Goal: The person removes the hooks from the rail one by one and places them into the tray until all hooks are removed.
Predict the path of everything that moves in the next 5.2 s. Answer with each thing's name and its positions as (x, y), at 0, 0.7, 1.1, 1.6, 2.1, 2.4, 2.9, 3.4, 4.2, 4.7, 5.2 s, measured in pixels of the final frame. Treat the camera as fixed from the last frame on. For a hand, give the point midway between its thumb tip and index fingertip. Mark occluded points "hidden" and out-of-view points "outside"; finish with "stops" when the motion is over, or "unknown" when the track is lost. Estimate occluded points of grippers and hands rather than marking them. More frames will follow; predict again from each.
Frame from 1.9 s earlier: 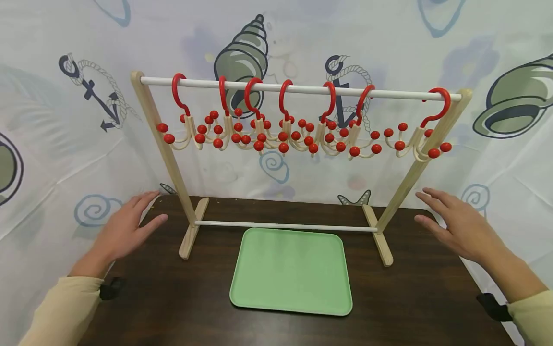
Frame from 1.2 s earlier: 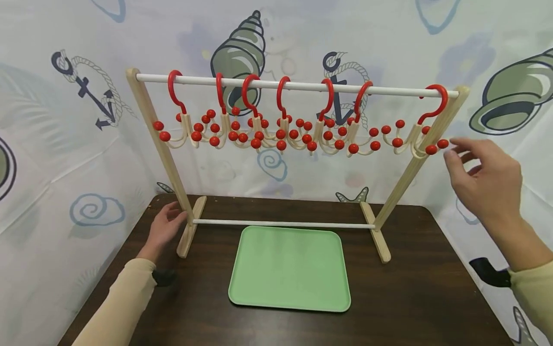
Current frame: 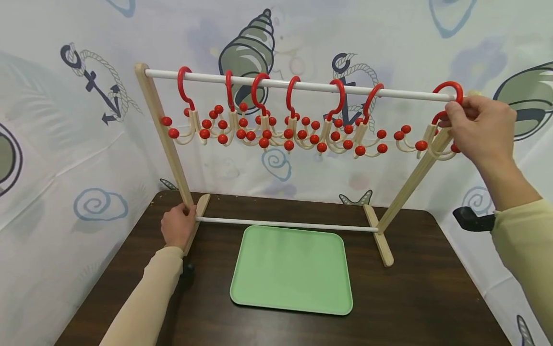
red and cream multi-prong hook: (431, 131) (457, 152) (402, 219) (341, 242) (331, 242) stops
right hand: (442, 100) (467, 120) (401, 200) (336, 233) (325, 237) (327, 242) (335, 241) (358, 214) (368, 115) (357, 116) (359, 116)

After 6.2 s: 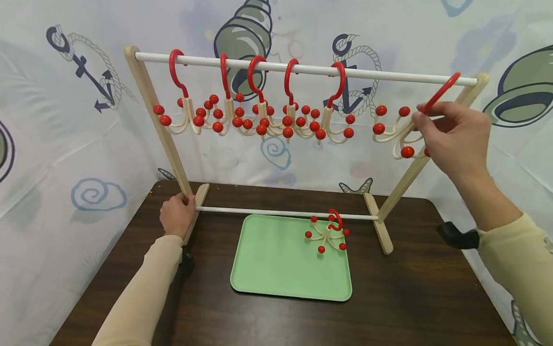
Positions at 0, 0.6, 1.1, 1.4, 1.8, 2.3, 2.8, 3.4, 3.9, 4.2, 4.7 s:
red and cream multi-prong hook: (413, 125) (360, 242) (334, 262) stops
right hand: (408, 112) (356, 235) (330, 258) (326, 259) (325, 259) (332, 262) (366, 241) (352, 136) (329, 105) (319, 103) (326, 104)

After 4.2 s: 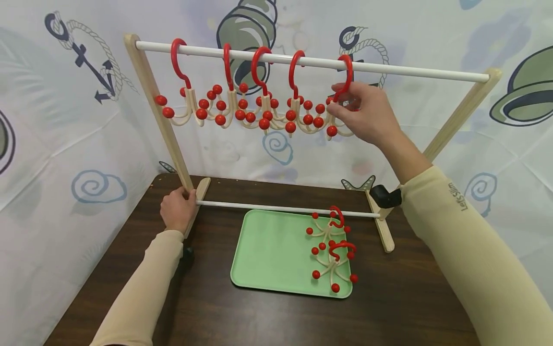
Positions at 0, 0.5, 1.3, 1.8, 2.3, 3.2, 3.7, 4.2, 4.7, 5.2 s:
red and cream multi-prong hook: (333, 109) (339, 109) (382, 99) (345, 172) (305, 217) (302, 228) stops
right hand: (324, 98) (332, 99) (374, 87) (337, 163) (296, 211) (295, 221) (297, 225) (298, 227) (308, 226) (312, 178)

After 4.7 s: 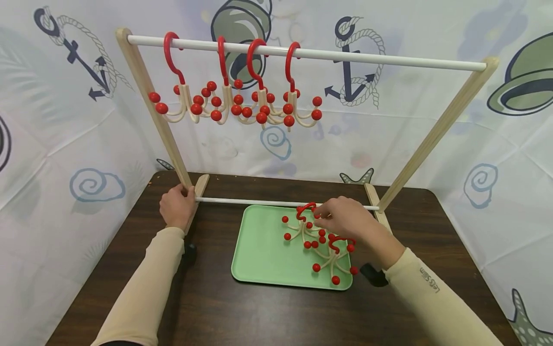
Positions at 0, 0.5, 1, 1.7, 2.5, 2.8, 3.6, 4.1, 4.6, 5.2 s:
red and cream multi-prong hook: (292, 98) (292, 98) (292, 98) (293, 97) (313, 96) (328, 100) (343, 89) (347, 110) (333, 147) (309, 190)
red and cream multi-prong hook: (262, 96) (262, 96) (262, 96) (262, 96) (270, 96) (283, 98) (300, 97) (304, 100) stops
right hand: (307, 220) (310, 171) (296, 89) (282, 84) (305, 77) (318, 80) (335, 68) (344, 96) (331, 137) (305, 183)

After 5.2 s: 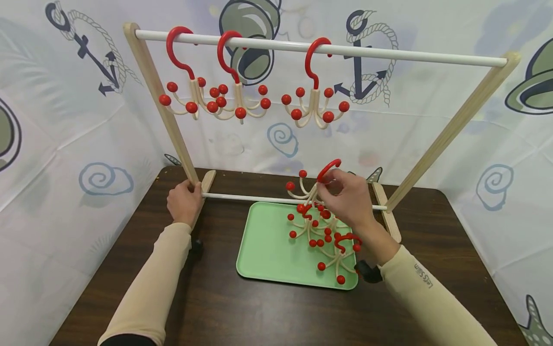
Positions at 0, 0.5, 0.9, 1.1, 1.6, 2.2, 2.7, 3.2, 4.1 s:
red and cream multi-prong hook: (314, 190) (290, 230) (293, 252) (297, 258) (309, 257) stops
right hand: (311, 183) (289, 225) (289, 249) (294, 254) (305, 254) (306, 256) (316, 260) (320, 184) (295, 89)

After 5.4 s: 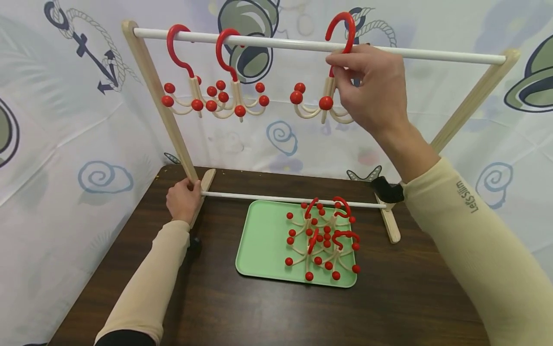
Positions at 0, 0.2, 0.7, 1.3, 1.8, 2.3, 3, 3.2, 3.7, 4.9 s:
red and cream multi-prong hook: (330, 86) (327, 103) (291, 173) (269, 201) (274, 212) (278, 214) stops
red and cream multi-prong hook: (237, 89) (237, 89) (237, 89) (237, 89) (237, 89) (237, 89) (237, 89) (237, 89) (237, 89) (255, 80)
right hand: (320, 64) (314, 83) (279, 155) (260, 193) (264, 205) (273, 212) (282, 207) (280, 195) (245, 126) (239, 75)

